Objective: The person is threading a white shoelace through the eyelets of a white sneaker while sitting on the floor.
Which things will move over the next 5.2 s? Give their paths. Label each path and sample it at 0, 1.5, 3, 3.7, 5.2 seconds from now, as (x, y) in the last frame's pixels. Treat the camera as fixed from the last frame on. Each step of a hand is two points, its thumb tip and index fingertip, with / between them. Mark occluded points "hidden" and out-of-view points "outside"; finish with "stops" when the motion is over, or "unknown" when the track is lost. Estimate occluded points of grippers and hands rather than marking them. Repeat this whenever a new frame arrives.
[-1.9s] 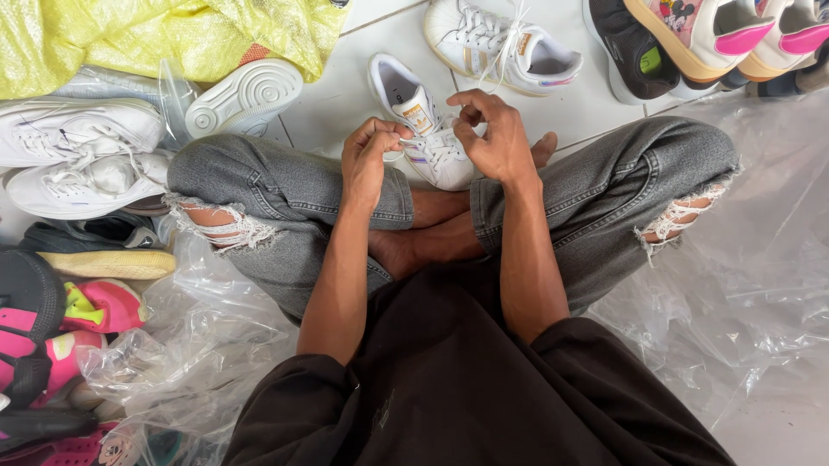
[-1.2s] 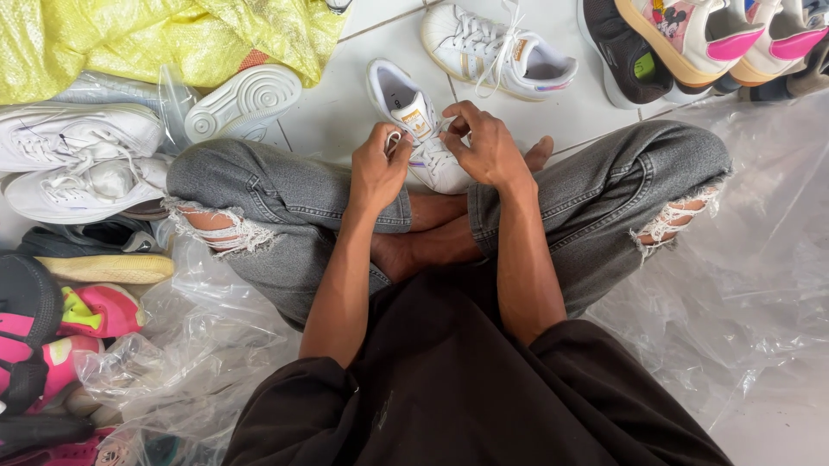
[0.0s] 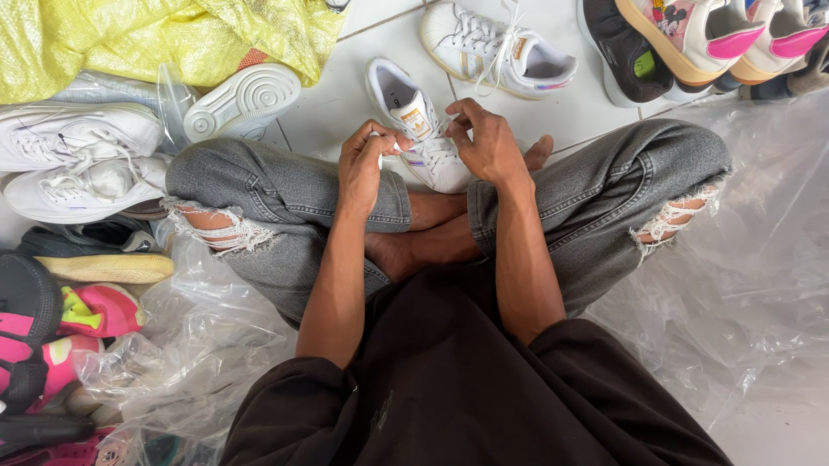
white sneaker with gold tongue label: (417, 126) (415, 118) (425, 108) stops
white shoelace: (426, 140) (424, 133) (418, 120) (431, 135) (433, 146)
left hand: (393, 139)/(395, 151) (405, 140)/(404, 140) (405, 124)/(406, 137) (430, 152)/(430, 163) (435, 145)/(431, 163)
right hand: (457, 128)/(447, 114) (455, 120)/(451, 127) (431, 118)/(428, 117) (447, 132)/(430, 112) (432, 138)/(422, 129)

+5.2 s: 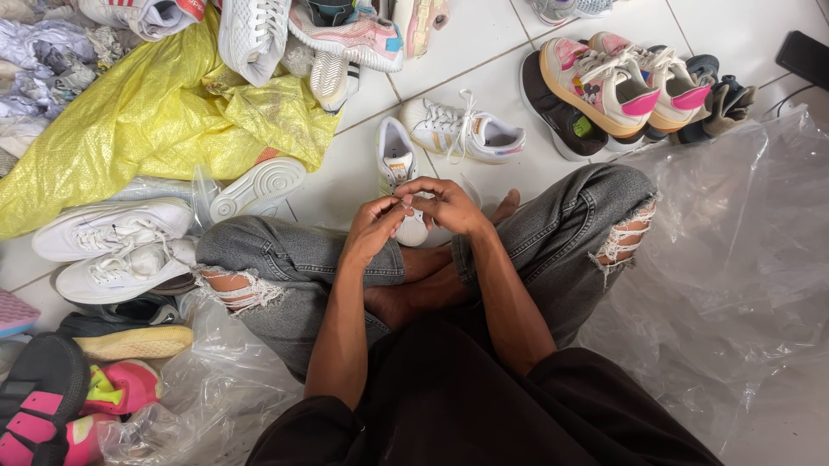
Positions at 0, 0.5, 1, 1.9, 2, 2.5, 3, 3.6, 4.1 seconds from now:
white shoelace: (409, 205) (403, 195) (406, 187) (403, 183) (399, 182) (397, 181) (399, 187) (402, 191) (402, 193)
left hand: (411, 203)/(409, 218) (384, 188)/(389, 203) (390, 190)/(394, 195) (396, 204)/(407, 190) (375, 194)/(379, 181) (396, 184)/(386, 184) (389, 185)/(388, 187) stops
right hand: (408, 198)/(399, 192) (422, 187)/(417, 189) (426, 181)/(419, 168) (415, 181)/(411, 180) (412, 183)/(409, 182) (411, 180)/(406, 181) (408, 189)/(405, 187) (407, 190)/(408, 187) (406, 196)/(408, 192)

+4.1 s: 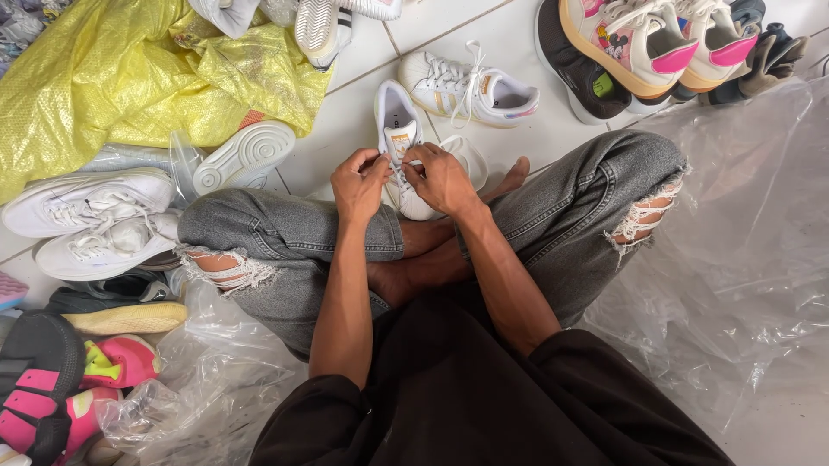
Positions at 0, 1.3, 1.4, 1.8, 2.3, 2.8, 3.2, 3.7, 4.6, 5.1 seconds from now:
white sneaker with gold tongue label: (403, 148) (403, 148) (403, 148) (401, 149) (400, 150) (391, 156) (383, 165) (382, 169) (391, 152) (392, 151)
left hand: (386, 157)/(387, 156) (369, 162)/(372, 162) (364, 160)/(368, 158) (361, 162)/(370, 159) (383, 177)/(387, 176) (368, 176)/(375, 183) (364, 170)/(365, 181) (363, 167)/(365, 174) (371, 152)/(367, 140) (384, 164)/(379, 172)
right hand: (405, 166)/(406, 161) (415, 163)/(407, 159) (416, 163)/(408, 158) (421, 156)/(411, 148) (421, 148)/(417, 138) (419, 149)/(415, 134) (421, 153)/(413, 127) (423, 144)/(418, 136) (431, 152)/(419, 137) (436, 138)/(417, 135)

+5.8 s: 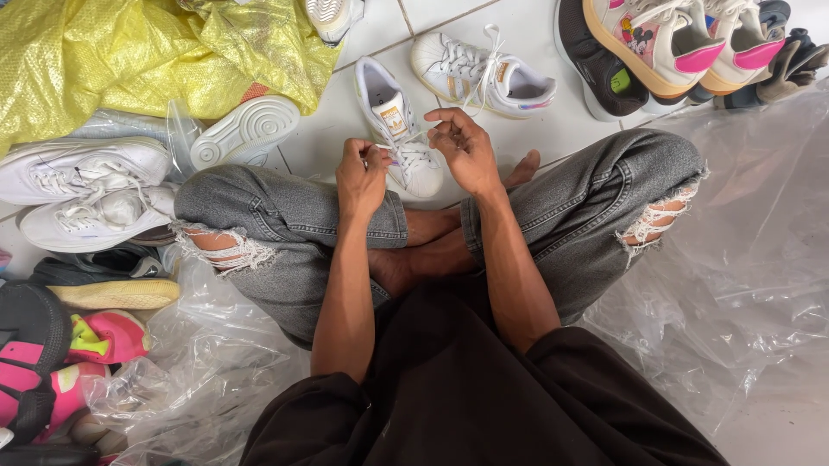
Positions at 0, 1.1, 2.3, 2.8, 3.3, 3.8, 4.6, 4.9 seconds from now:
white sneaker with gold tongue label: (398, 128) (404, 108) (406, 108) (404, 107) (402, 116) stops
white shoelace: (409, 141) (403, 134) (404, 131) (401, 130) (391, 134) (387, 137) stops
left hand: (374, 150)/(377, 150) (376, 122)/(382, 124) (387, 132)/(386, 135) (372, 127)/(376, 129) (361, 128)/(364, 129) (364, 127)/(368, 129) (370, 131)/(379, 135) (363, 131)/(373, 135)
right hand: (435, 133)/(428, 116) (425, 146)/(413, 140) (420, 137)/(424, 134) (433, 137)/(436, 140) (417, 139)/(428, 122) (406, 139)/(407, 135) (405, 148)/(402, 140) (407, 147)/(396, 135)

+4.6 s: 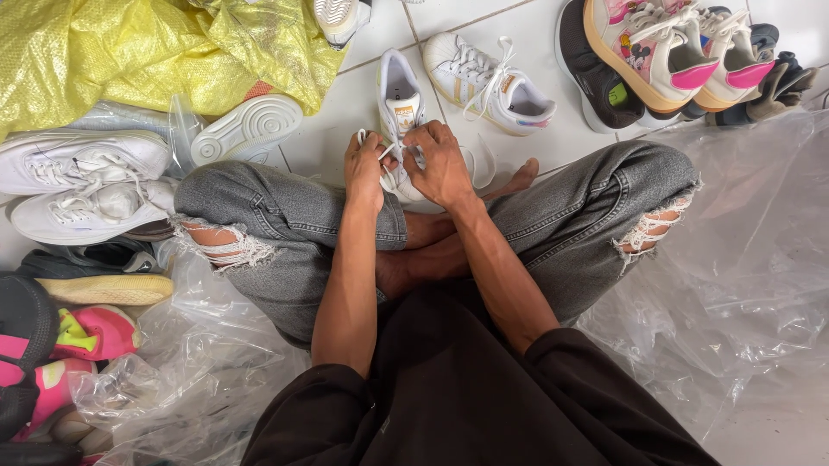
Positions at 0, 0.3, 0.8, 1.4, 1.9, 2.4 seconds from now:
white shoelace: (394, 148) (394, 146) (403, 146) (409, 145) (409, 144) (421, 150)
left hand: (373, 134)/(383, 138) (367, 133)/(376, 138) (377, 131)/(376, 129) (387, 144)/(388, 142) (384, 145)/(386, 141) (412, 153)/(419, 132)
right hand: (409, 152)/(406, 143) (410, 151)/(400, 138) (419, 146)/(426, 128) (433, 141)/(432, 148) (438, 138)/(434, 145) (432, 141)/(432, 163)

